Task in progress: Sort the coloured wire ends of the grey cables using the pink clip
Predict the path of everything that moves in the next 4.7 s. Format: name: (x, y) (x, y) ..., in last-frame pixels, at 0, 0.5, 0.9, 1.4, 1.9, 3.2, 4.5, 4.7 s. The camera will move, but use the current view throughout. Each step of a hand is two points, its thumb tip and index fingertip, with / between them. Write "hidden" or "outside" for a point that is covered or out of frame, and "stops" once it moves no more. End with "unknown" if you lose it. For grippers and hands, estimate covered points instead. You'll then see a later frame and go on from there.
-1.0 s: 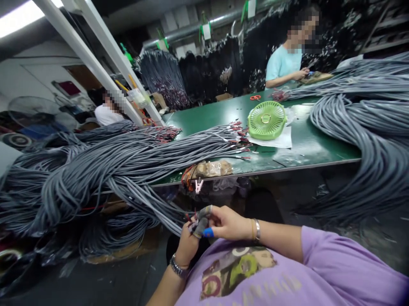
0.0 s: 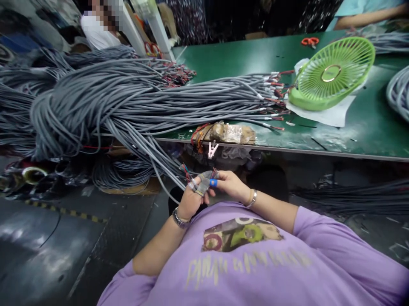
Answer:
bunch of grey cables: (158, 159) (154, 159) (150, 158) (158, 159) (154, 155) (156, 153) (160, 151) (160, 151)
left hand: (209, 179)/(214, 176) (218, 187)/(213, 192) (207, 179)/(205, 186) (212, 183)/(211, 187) (204, 175)/(205, 182) (207, 176)/(207, 186) (213, 166)/(210, 175) (213, 166)/(210, 175)
right hand: (209, 182)/(211, 185) (218, 163)/(225, 165) (203, 180)/(208, 178) (204, 179)/(208, 177) (204, 174)/(208, 174) (205, 172)/(209, 173) (216, 135)/(208, 148) (216, 135)/(208, 148)

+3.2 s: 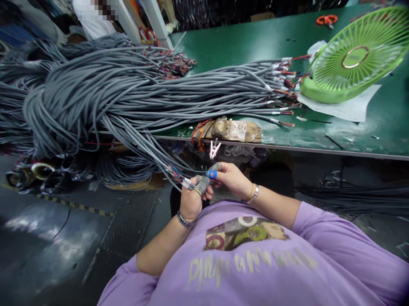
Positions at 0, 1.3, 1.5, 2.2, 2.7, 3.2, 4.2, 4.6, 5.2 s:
left hand: (209, 178)/(209, 188) (215, 168)/(212, 176) (216, 168)/(212, 177) (212, 167)/(211, 175) (213, 166)/(211, 175) (211, 169)/(210, 178) (213, 172)/(212, 184) stops
right hand: (206, 174)/(211, 175) (218, 134)/(210, 147) (218, 134)/(210, 147) (218, 138)/(210, 151) (219, 133)/(210, 148) (218, 137)/(208, 148) (213, 165)/(214, 164) (218, 161)/(215, 163) (212, 171)/(213, 169)

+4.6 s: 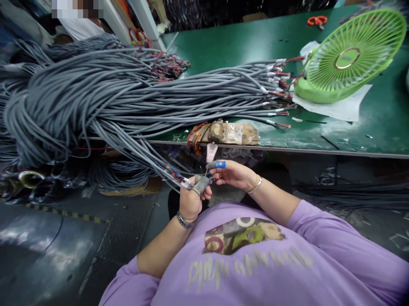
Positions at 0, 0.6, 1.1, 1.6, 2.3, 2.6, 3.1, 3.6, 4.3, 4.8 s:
left hand: (207, 178)/(208, 186) (209, 178)/(210, 188) (211, 179)/(212, 189) (208, 179)/(210, 188) (208, 179)/(209, 187) (204, 175)/(205, 184) (205, 169)/(206, 178) (206, 170)/(207, 178) (207, 173)/(208, 181) (204, 170)/(205, 177)
right hand: (215, 165)/(212, 167) (210, 176)/(210, 174) (209, 173)/(212, 174) (208, 176)/(209, 169) (215, 166)/(216, 161) (216, 148)/(211, 159) (211, 144)/(209, 155) (211, 144)/(206, 151) (215, 141)/(207, 152) (211, 145)/(209, 154)

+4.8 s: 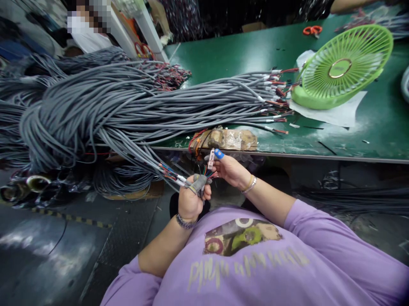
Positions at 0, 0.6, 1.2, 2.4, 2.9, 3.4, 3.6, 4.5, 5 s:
bunch of grey cables: (150, 162) (151, 163) (151, 163) (160, 164) (159, 162) (148, 160) stops
left hand: (204, 175)/(206, 182) (206, 174)/(208, 180) (208, 172)/(209, 181) (222, 190)/(221, 201) (218, 189)/(219, 196) (206, 181)/(209, 189) (207, 181)/(210, 190) (205, 177)/(206, 185) (200, 178)/(204, 184)
right hand: (211, 151)/(209, 160) (212, 151)/(208, 157) (212, 152)/(208, 157) (212, 185)/(214, 184) (213, 184)/(216, 184) (209, 180)/(212, 181) (208, 178)/(211, 181) (206, 175)/(213, 178) (216, 172)/(221, 174)

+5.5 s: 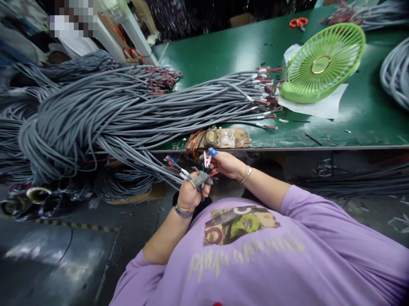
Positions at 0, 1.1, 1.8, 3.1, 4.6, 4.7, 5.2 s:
right hand: (208, 147)/(205, 159) (207, 153)/(205, 159) (212, 144)/(208, 160) (209, 176)/(213, 176) (207, 171)/(213, 175) (213, 163)/(213, 172) (211, 148)/(206, 162)

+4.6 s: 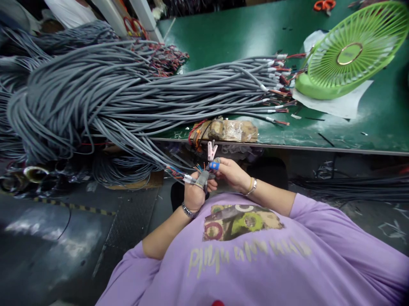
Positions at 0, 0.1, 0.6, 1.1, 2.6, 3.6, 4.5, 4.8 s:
left hand: (207, 171)/(210, 179) (206, 171)/(211, 179) (209, 165)/(214, 174) (211, 166)/(214, 175) (208, 170)/(212, 176) (210, 165)/(213, 173) (203, 165)/(208, 170) (204, 165)/(209, 171)
right hand: (210, 164)/(215, 168) (217, 156)/(216, 165) (217, 140)/(209, 155) (217, 135)/(206, 150) (215, 139)/(206, 151) (214, 137)/(206, 149) (214, 143)/(209, 151) (213, 140)/(210, 153)

